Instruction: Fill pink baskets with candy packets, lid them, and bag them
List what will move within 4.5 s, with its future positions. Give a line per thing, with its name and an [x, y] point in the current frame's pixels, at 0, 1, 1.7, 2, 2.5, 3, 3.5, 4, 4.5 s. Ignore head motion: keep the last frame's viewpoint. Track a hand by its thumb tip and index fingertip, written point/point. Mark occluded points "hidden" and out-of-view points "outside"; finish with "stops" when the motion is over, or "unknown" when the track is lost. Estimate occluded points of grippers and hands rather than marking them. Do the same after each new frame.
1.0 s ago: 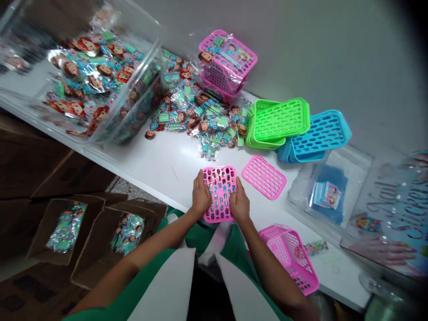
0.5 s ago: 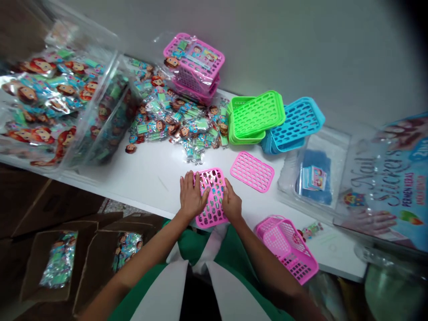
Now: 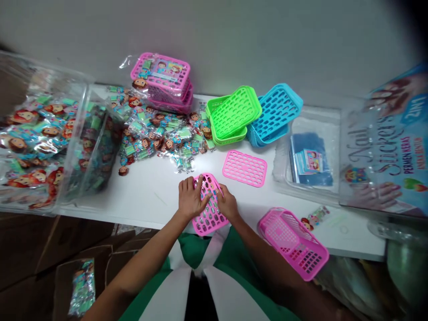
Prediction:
left hand: [210, 193]/[202, 176] [213, 188]/[209, 173] [220, 196]/[221, 180] [220, 197]/[222, 181] [200, 220]/[211, 199] [196, 224]/[210, 204] [194, 224]/[208, 207] unknown
right hand: [218, 190]/[217, 183] [220, 192]/[215, 192] [230, 213]/[230, 209] [230, 212]/[228, 209] [230, 215]/[231, 204] [226, 214]/[235, 208] [227, 210]/[236, 206] [220, 213]/[237, 211] [225, 217]/[240, 211]

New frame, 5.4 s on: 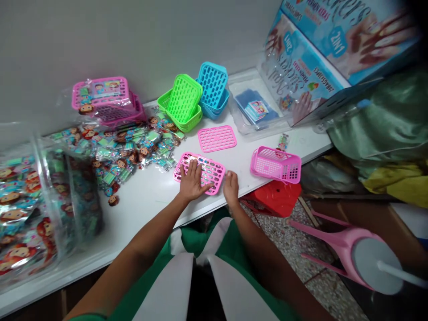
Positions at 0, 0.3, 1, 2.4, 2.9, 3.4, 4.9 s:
left hand: [211, 185]/[203, 166] [207, 180]/[203, 164] [178, 180]/[175, 177] [194, 194]/[194, 195] [194, 191]/[194, 193] [194, 192]/[194, 195] [199, 190]/[193, 176]
right hand: [229, 173]/[226, 170] [211, 157]/[212, 147] [204, 161]/[202, 154] [187, 156]/[187, 161] [207, 196]/[201, 194] [205, 196]/[203, 195] [207, 163]/[200, 158]

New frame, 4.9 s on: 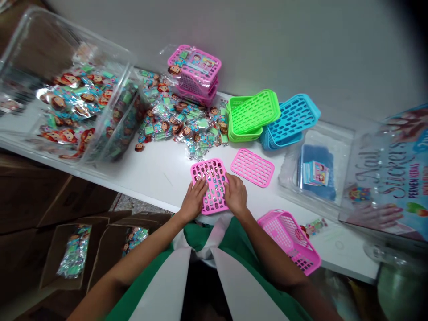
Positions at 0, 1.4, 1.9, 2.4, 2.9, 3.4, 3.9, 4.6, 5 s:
left hand: [201, 198]/[206, 184] [218, 188]/[216, 170] [198, 183]/[190, 172] [195, 182]/[188, 173] [191, 175]/[191, 171] [190, 171]/[192, 168] [190, 166]/[196, 169] [220, 185]/[221, 164] [222, 187]/[224, 166]
right hand: [226, 184]/[225, 173] [223, 169]/[222, 162] [221, 167]/[220, 160] [216, 158]/[215, 161] [217, 159]/[215, 159] [216, 157]/[215, 162] [215, 157]/[215, 161] [219, 154]/[217, 156] [241, 197]/[239, 196]

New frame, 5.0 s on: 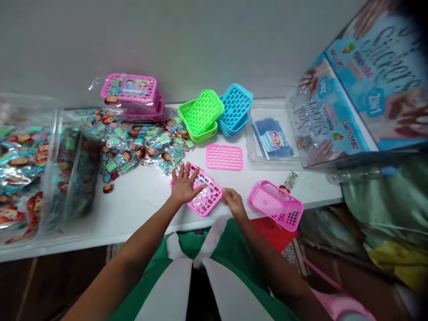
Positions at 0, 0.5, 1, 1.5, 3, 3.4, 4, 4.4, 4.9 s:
pink perforated lid: [197, 189] [196, 188] [195, 188] [196, 187] [197, 190] [196, 184] [222, 165] stops
left hand: [204, 187]/[199, 168] [207, 199]/[214, 185] [209, 190]/[213, 177] [210, 187]/[215, 174] [200, 168]/[203, 167] [166, 162]/[169, 159] [189, 197]/[185, 203] [186, 198]/[185, 204] [184, 198]/[182, 204]
right hand: [223, 188]/[223, 188] [220, 193]/[222, 194] [222, 191]/[221, 192] [223, 189]/[223, 190] [224, 188]/[221, 185] [224, 183]/[221, 181] [239, 174]/[239, 173] [199, 214]/[192, 207] [195, 212]/[193, 210]

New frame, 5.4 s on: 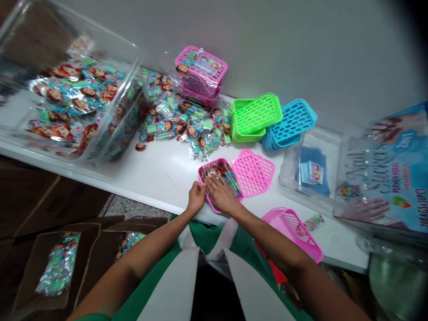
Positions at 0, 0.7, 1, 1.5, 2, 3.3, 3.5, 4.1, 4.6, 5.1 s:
pink perforated lid: [251, 173] [251, 173] [251, 173] [251, 173] [251, 173] [251, 173] [251, 173] [247, 177] [257, 175] [231, 185]
left hand: [207, 184]/[203, 190] [218, 187]/[218, 173] [221, 185]/[225, 171] [222, 186]/[226, 172] [215, 191]/[226, 176] [225, 192]/[231, 176] [225, 192]/[231, 175] [228, 195]/[238, 180] [230, 195]/[237, 179] [207, 179]/[200, 165]
right hand: [210, 191]/[204, 182] [221, 187]/[226, 173] [221, 186]/[226, 172] [218, 196]/[228, 178] [216, 200]/[228, 178] [215, 197]/[228, 181] [222, 194]/[230, 179] [254, 178]/[258, 175] [262, 177]/[261, 176] [248, 180]/[245, 173]

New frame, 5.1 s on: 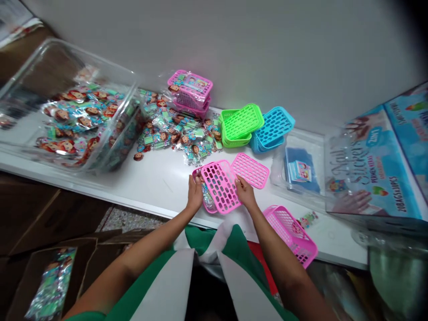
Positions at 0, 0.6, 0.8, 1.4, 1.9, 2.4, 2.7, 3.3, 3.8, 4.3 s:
pink perforated lid: [221, 186] [212, 189] [212, 188] [212, 186] [212, 187] [212, 189] [210, 188] [210, 189] stops
left hand: [198, 181]/[192, 169] [197, 188]/[192, 178] [196, 186]/[193, 178] [197, 186]/[194, 178] [199, 183]/[196, 175] [209, 187]/[203, 175] [226, 196]/[206, 176] [227, 196]/[208, 175] [227, 195]/[215, 176] [226, 195]/[212, 175]
right hand: [237, 180]/[234, 175] [227, 182]/[227, 181] [227, 182]/[227, 176] [226, 182]/[223, 179] [228, 187]/[224, 182] [225, 191]/[224, 184] [224, 191]/[223, 183] [219, 166]/[217, 167] [209, 160]/[210, 164] [198, 163]/[200, 166]

